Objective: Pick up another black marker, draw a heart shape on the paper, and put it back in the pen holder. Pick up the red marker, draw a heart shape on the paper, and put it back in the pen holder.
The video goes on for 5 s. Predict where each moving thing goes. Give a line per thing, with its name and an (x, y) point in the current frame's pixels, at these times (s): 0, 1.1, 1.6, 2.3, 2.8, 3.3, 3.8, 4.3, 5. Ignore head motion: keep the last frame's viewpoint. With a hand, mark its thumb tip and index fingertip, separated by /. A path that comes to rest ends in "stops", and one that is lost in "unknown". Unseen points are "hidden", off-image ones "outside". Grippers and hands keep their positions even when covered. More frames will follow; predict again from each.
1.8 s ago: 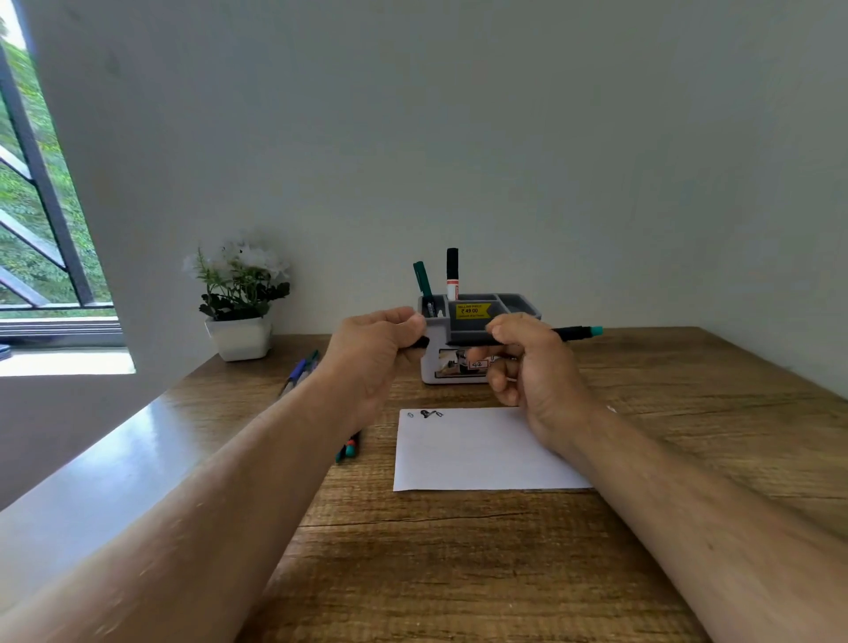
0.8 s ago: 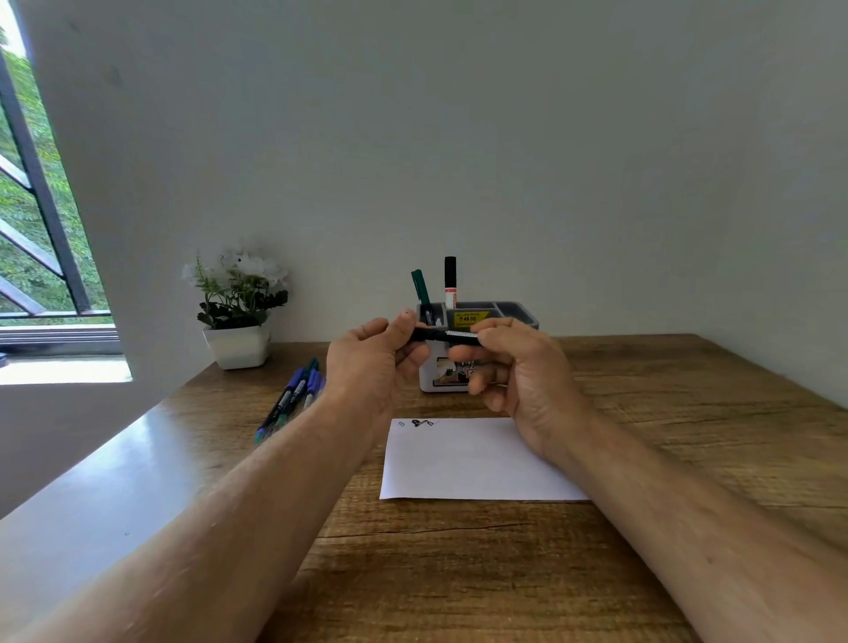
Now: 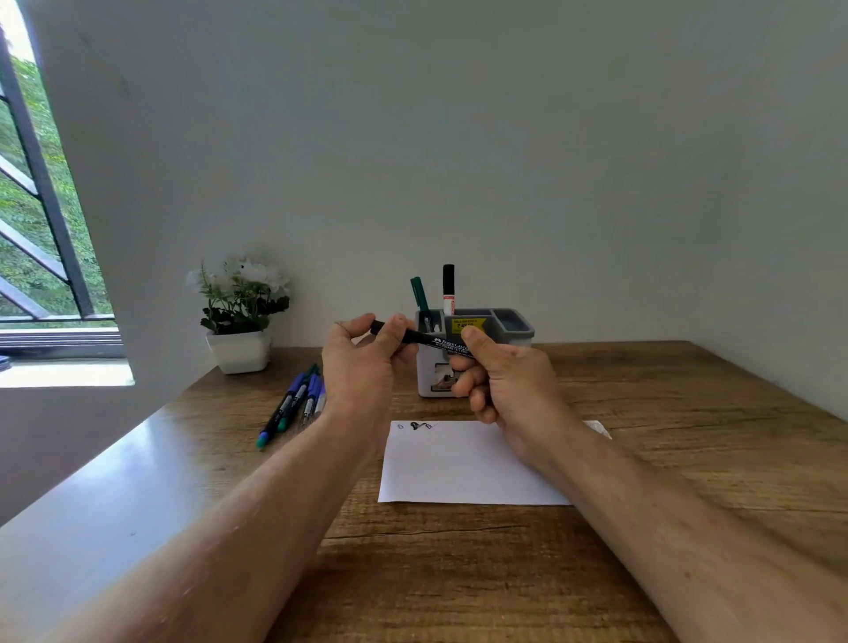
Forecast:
black marker: (440, 343) (502, 267) (506, 278) (508, 299) stops
red marker: hidden (337, 401) hidden hidden hidden hidden (371, 371) (440, 337) (467, 337)
black marker cap: (388, 330) (480, 228) (506, 271) (510, 288) stops
red marker cap: hidden hidden hidden hidden hidden hidden (380, 321) (417, 288) (443, 317)
left hand: (399, 322)/(373, 314) (499, 236)/(480, 211) (510, 279)/(513, 249) (449, 282)/(444, 281) (377, 396)/(340, 383) (372, 391)/(351, 378) (388, 333)/(376, 345) (440, 304)/(430, 313) (429, 289)/(441, 312)
right hand: (465, 325)/(448, 361) (502, 357)/(485, 368) (500, 352)/(479, 367) (471, 370)/(468, 380) (476, 362)/(466, 378) (479, 352)/(470, 371) (479, 354)/(471, 373) (461, 330)/(460, 322) (457, 326)/(449, 321)

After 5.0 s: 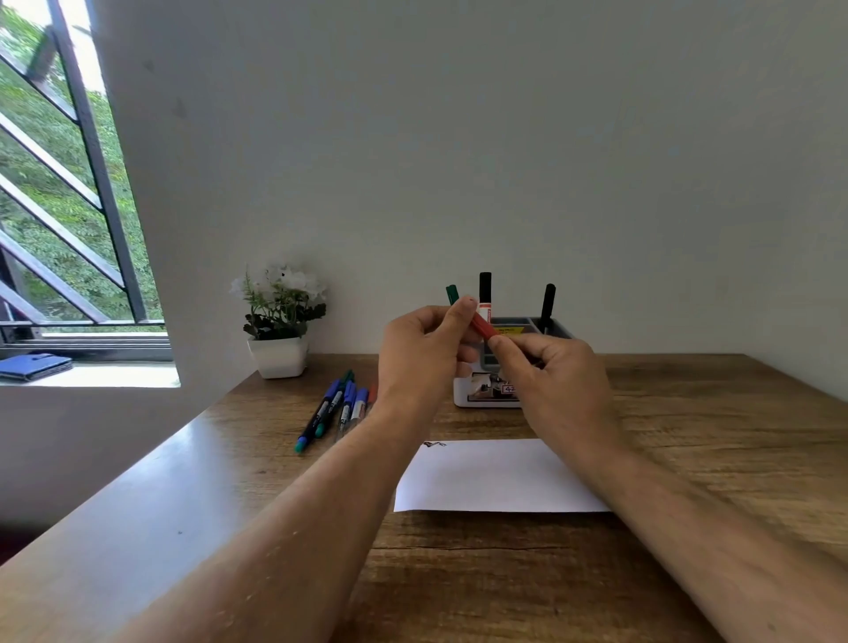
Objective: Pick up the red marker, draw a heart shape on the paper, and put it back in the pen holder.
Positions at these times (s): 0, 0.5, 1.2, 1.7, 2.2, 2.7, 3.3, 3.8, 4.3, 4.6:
red marker: (509, 347) (508, 346) (514, 339) (525, 310) (512, 374) (535, 384) (511, 389) stops
red marker cap: (482, 326) (474, 325) (467, 312) (431, 321) hidden hidden hidden hidden hidden hidden
left hand: (469, 298)/(480, 321) (462, 301)/(474, 321) (444, 284)/(452, 302) (417, 333)/(432, 313) (430, 380)/(427, 387) (446, 468)/(453, 438) (455, 454)/(457, 428) stops
right hand: (497, 336)/(488, 331) (483, 332)/(484, 351) (494, 326)/(497, 358) (523, 316)/(504, 320) (481, 378)/(477, 377) (469, 403)/(468, 414) (455, 417)/(471, 431) (452, 417)/(473, 433) (452, 418)/(474, 432) (447, 424)/(478, 436)

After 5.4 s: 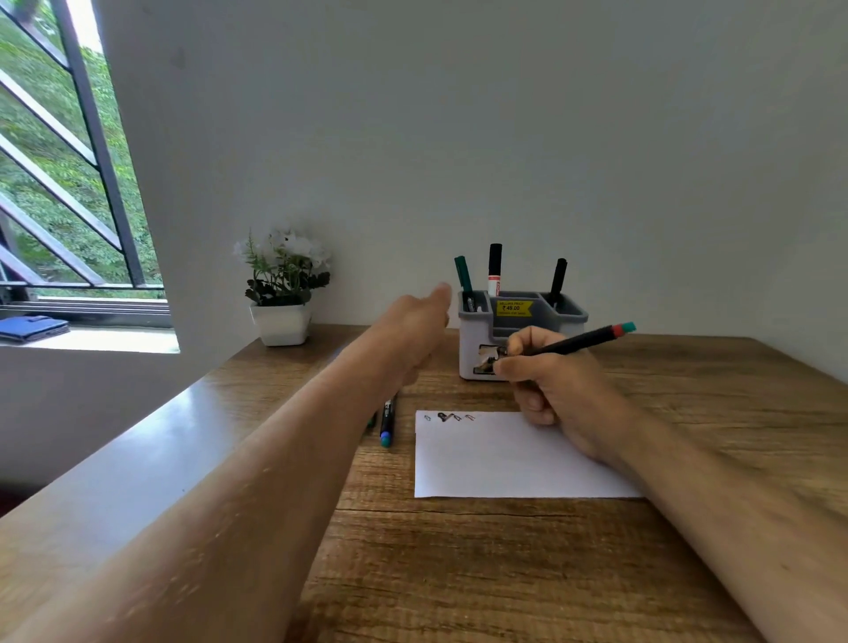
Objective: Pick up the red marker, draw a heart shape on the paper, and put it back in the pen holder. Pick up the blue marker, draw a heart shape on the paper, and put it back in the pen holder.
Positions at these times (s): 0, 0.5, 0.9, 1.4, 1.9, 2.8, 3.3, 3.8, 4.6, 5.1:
red marker: (559, 349) (557, 333) (542, 333) (524, 318) (517, 319) (531, 220) (564, 258) (555, 290) stops
blue marker: (388, 418) (388, 418) (388, 418) (388, 418) (388, 418) (388, 418) (388, 418) (388, 418) (388, 418) (423, 363)
red marker cap: hidden (462, 332) (469, 328) (469, 306) (470, 306) (506, 180) (563, 242) (554, 285) stops
left hand: (448, 295)/(450, 329) (450, 334)/(455, 325) (462, 327)/(468, 323) (460, 296)/(451, 297) (456, 297)/(446, 292) (528, 194)/(502, 159) (571, 260)/(570, 224) (559, 277)/(539, 238) (410, 369)/(388, 356) (410, 364)/(399, 355)
right hand: (495, 365)/(507, 357) (540, 327)/(514, 323) (530, 325)/(512, 325) (507, 323)/(503, 303) (499, 313)/(496, 308) (485, 382)/(481, 386) (497, 378)/(511, 382) (489, 387)/(493, 400) (470, 398)/(468, 401) (467, 399)/(465, 399)

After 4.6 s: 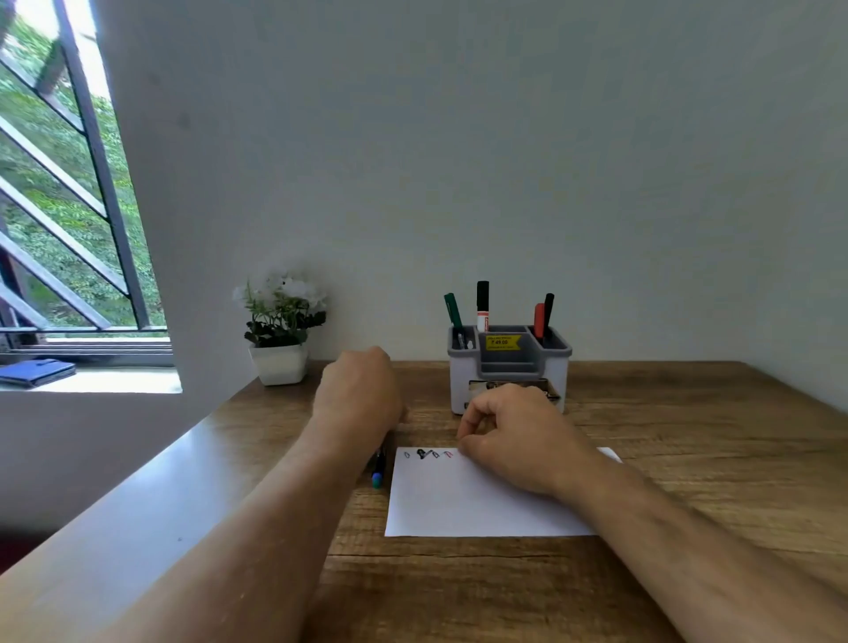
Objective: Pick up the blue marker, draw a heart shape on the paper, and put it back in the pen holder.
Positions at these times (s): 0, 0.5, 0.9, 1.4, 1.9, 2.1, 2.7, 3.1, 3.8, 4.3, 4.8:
blue marker: (379, 464) (404, 410) (432, 385) (458, 387) (486, 380) (500, 375) (500, 372) (522, 373) (515, 401) (484, 380) (516, 406)
blue marker cap: hidden (409, 391) (444, 335) (436, 338) (465, 368) (468, 360) (470, 358) (457, 341) (391, 405) hidden hidden
left hand: (403, 406)/(381, 394) (403, 402)/(392, 393) (448, 342)/(439, 327) (451, 348)/(434, 321) (457, 333)/(448, 347) (461, 329)/(462, 349) (463, 333)/(467, 350) (439, 323)/(444, 332) (410, 386)/(440, 387) (442, 479)/(447, 446) (452, 458)/(459, 446)
right hand: (459, 435)/(457, 439) (456, 437)/(454, 437) (458, 439)/(453, 438) (480, 382)/(467, 390) (474, 377)/(468, 370) (475, 367)/(468, 373) (473, 360)/(474, 375) (490, 365)/(495, 377) (482, 373)/(477, 348) (467, 399)/(472, 408) (469, 431)/(466, 432)

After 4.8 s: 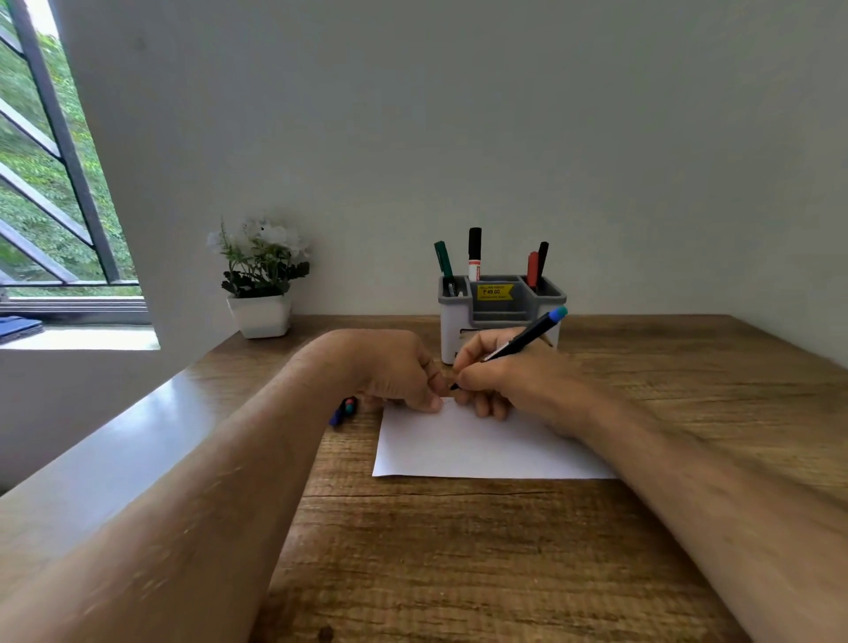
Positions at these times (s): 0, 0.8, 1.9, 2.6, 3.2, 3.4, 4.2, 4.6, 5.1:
blue marker: (511, 347) (499, 347) (505, 343) (544, 305) (513, 303) (510, 297) (486, 302) (460, 282) (441, 226)
blue marker cap: hidden hidden hidden (430, 314) (441, 305) (436, 294) (440, 294) (408, 258) (425, 183)
left hand: (442, 405)/(449, 394) (442, 405)/(453, 390) (441, 410)/(451, 395) (421, 309)/(429, 282) (434, 302)/(434, 282) (433, 287)/(416, 281) (428, 284)/(417, 286) (429, 265)/(391, 246) (436, 208)/(415, 166)
right hand: (460, 378)/(457, 379) (445, 376)/(467, 385) (448, 373)/(480, 383) (508, 295)/(502, 299) (492, 299)/(490, 299) (495, 301)/(480, 288) (490, 289)/(483, 305) (488, 281)/(473, 330) (484, 286)/(478, 361)

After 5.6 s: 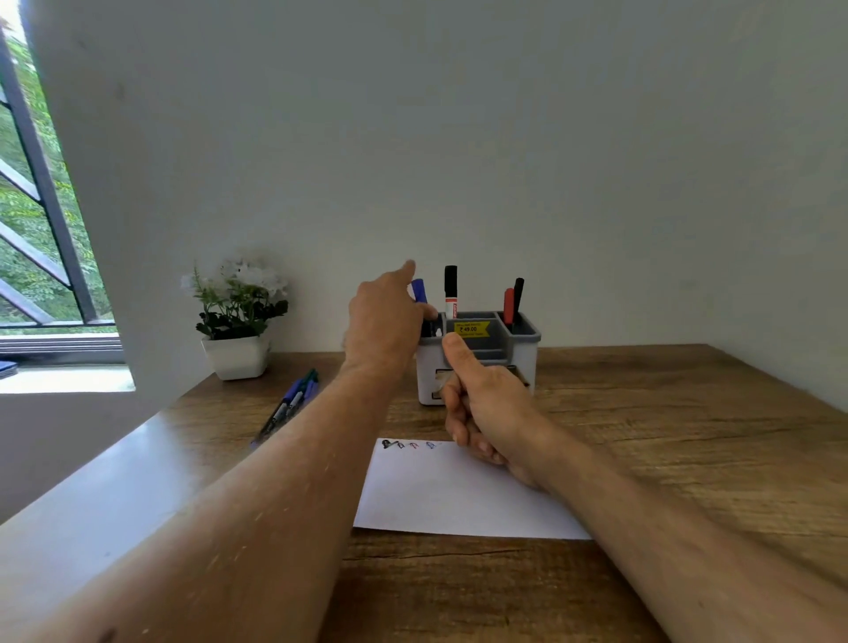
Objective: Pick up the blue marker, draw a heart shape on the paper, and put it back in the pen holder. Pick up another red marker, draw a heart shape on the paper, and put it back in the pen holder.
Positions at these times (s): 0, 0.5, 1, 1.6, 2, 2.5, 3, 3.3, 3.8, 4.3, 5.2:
red marker: hidden (328, 430) (337, 411) (349, 384) (358, 365) (412, 341) (448, 344) (454, 353) (451, 347) (478, 321) (488, 381)
red marker cap: hidden (336, 399) (345, 376) (356, 347) (364, 326) (392, 288) (424, 304) (434, 338) (424, 330) (412, 299) (394, 404)
left hand: (423, 298)/(406, 260) (354, 371)/(331, 360) (326, 384)/(322, 375) (360, 403)/(337, 383) (371, 342)/(362, 355) (405, 322)/(416, 326) (424, 306)/(428, 313) (424, 312)/(428, 317) (415, 306)/(418, 314) (399, 307)/(408, 299) (407, 462)/(415, 434)
right hand: (449, 331)/(446, 409) (446, 333)/(444, 414) (444, 333)/(445, 415) (435, 341)/(443, 424) (437, 342)/(439, 422) (464, 318)/(454, 359) (448, 356)/(450, 340) (439, 348)/(432, 346) (435, 337)/(448, 379) (470, 323)/(455, 348) (436, 368)/(435, 409)

